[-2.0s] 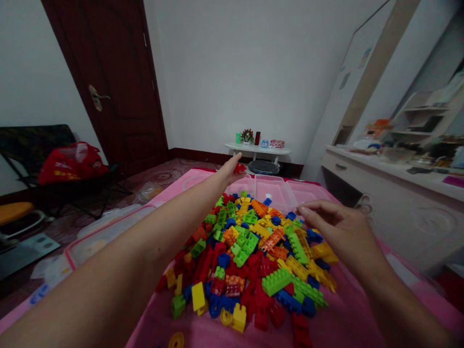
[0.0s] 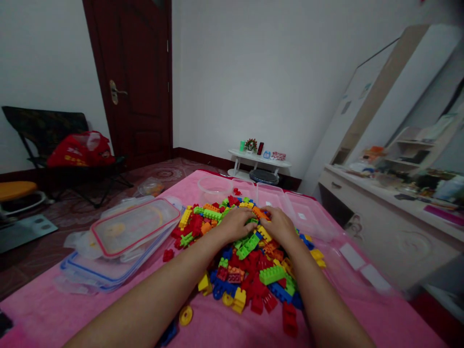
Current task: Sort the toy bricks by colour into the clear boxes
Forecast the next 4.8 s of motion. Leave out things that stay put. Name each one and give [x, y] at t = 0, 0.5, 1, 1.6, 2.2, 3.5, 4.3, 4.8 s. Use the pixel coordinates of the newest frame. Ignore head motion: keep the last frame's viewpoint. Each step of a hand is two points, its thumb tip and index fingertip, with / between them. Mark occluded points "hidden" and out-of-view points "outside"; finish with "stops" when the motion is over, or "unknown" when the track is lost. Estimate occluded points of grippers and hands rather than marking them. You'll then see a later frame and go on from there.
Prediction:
orange bricks: [258, 213] [256, 204] [251, 214] [265, 221] [261, 213] [340, 261] stops
left hand: [256, 225]/[259, 218] [256, 211]/[251, 192] [253, 211]/[255, 209] [264, 212]/[268, 209] [263, 205]/[263, 204] [247, 213]/[250, 211] [204, 225]/[201, 221] [223, 216]/[228, 212]
right hand: [263, 218]/[261, 210] [260, 213]/[260, 202] [284, 244]/[280, 234] [270, 219]/[267, 213] [263, 207]/[264, 197] unknown

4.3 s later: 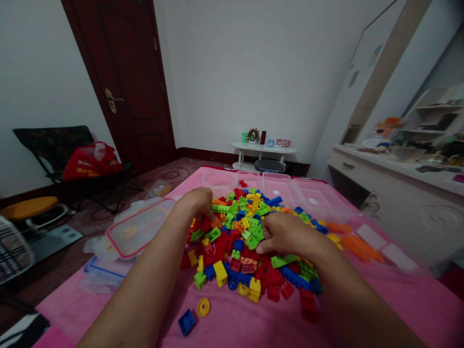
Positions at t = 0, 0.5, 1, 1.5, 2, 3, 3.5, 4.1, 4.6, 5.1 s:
blue bricks: [274, 201] [274, 201] [274, 201] [274, 201] [272, 202] [288, 195] [243, 187] [230, 190] [221, 191] [221, 191]
small yellow bricks: hidden hidden hidden hidden hidden hidden hidden hidden [282, 224] [287, 200]
left hand: [212, 220]/[209, 216] [230, 209]/[235, 205] [242, 204]/[242, 205] [242, 208]/[241, 208] [260, 225]/[263, 221] [270, 206]/[272, 207] [245, 183]/[253, 186] [250, 181]/[251, 181] [267, 220]/[271, 211] [265, 212]/[269, 206]
right hand: [263, 252]/[271, 242] [278, 231]/[277, 225] [263, 239]/[264, 230] [284, 204]/[286, 205] [277, 205]/[277, 202] [289, 202]/[289, 198] [277, 188]/[277, 191] [289, 217]/[287, 211] [285, 233]/[281, 221] [283, 200]/[284, 201]

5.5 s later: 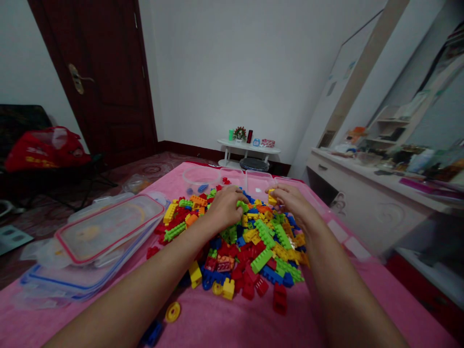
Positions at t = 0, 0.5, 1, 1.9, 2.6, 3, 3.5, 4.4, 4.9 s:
small yellow bricks: [272, 197] [260, 216] [258, 199] [249, 193] [256, 186] stops
bunch of green bricks: hidden hidden hidden hidden [236, 219] [247, 197] [251, 196] [244, 204] [246, 215]
left hand: [239, 207]/[248, 204] [244, 219]/[251, 219] [253, 200]/[252, 196] [243, 187]/[242, 193] [238, 222]/[247, 215] [249, 191]/[248, 190] [240, 183]/[242, 189] [237, 174]/[246, 183] [253, 185]/[260, 190]
right hand: [269, 192]/[266, 194] [259, 225]/[258, 214] [257, 201]/[253, 200] [246, 195]/[249, 193] [268, 244]/[263, 233] [254, 194]/[252, 196] [260, 189]/[262, 193] [255, 196]/[248, 196] [242, 202]/[240, 202]

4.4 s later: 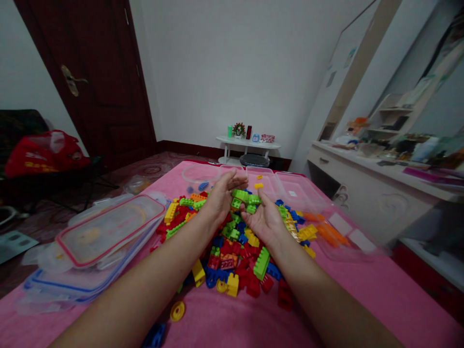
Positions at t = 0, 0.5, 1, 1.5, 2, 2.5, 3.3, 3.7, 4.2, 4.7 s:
bunch of green bricks: [245, 200] [247, 213] [297, 179] [294, 189] stops
bunch of green bricks: hidden hidden hidden hidden [276, 202] [271, 199] [262, 194] [257, 207] [272, 198] [293, 190]
left hand: [237, 170]/[246, 179] [254, 180]/[261, 185] [246, 189]/[250, 186] [238, 203]/[243, 195] [246, 216]/[249, 212] [235, 236]/[246, 221] [241, 189]/[243, 187] [254, 190]/[252, 183] [246, 187]/[249, 183] [241, 197]/[246, 191]
right hand: [256, 191]/[249, 192] [244, 199]/[242, 199] [301, 155]/[291, 163] [276, 209]/[281, 209] [275, 208]/[270, 198] [272, 229]/[267, 219] [265, 189]/[265, 190] [260, 186]/[255, 194] [276, 183]/[272, 187] [287, 167]/[289, 168]

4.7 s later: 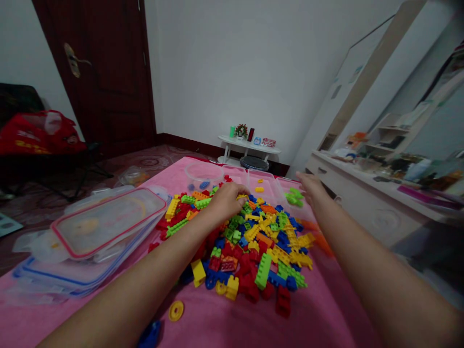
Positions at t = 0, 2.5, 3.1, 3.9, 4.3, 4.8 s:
bunch of yellow bricks: hidden hidden [294, 231] [250, 193] [259, 177] [261, 182]
left hand: [245, 199]/[250, 195] [276, 264]/[267, 261] [271, 248]/[272, 252] [252, 181]/[260, 189] [271, 150]/[262, 156] [233, 200]/[233, 196]
right hand: [291, 174]/[292, 176] [303, 244]/[292, 236] [301, 237]/[293, 226] [302, 180]/[300, 176] [297, 183]/[295, 181] [275, 221]/[274, 213]

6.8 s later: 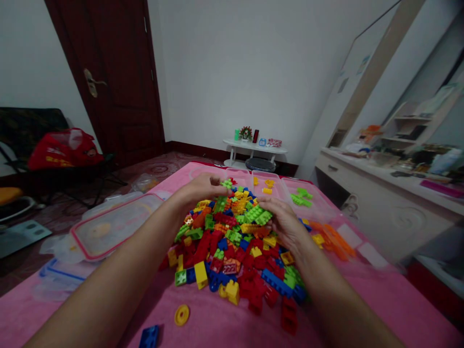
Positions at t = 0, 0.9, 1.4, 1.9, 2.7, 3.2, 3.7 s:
bunch of green bricks: [256, 216] [258, 221] [280, 197] [298, 196] [307, 196] stops
long yellow brick: [317, 239] [317, 239] [317, 239] [317, 239] [317, 239] [320, 262] [266, 207]
left hand: [232, 194]/[226, 194] [262, 201]/[258, 204] [256, 194]/[256, 197] [258, 220]/[260, 208] [248, 230]/[270, 223] [253, 231]/[260, 233] [255, 193]/[266, 203]
right hand: [260, 204]/[258, 202] [252, 206]/[248, 208] [277, 189]/[283, 197] [292, 188]/[298, 183] [313, 226]/[310, 222] [312, 247]/[306, 238] [270, 201]/[268, 186]

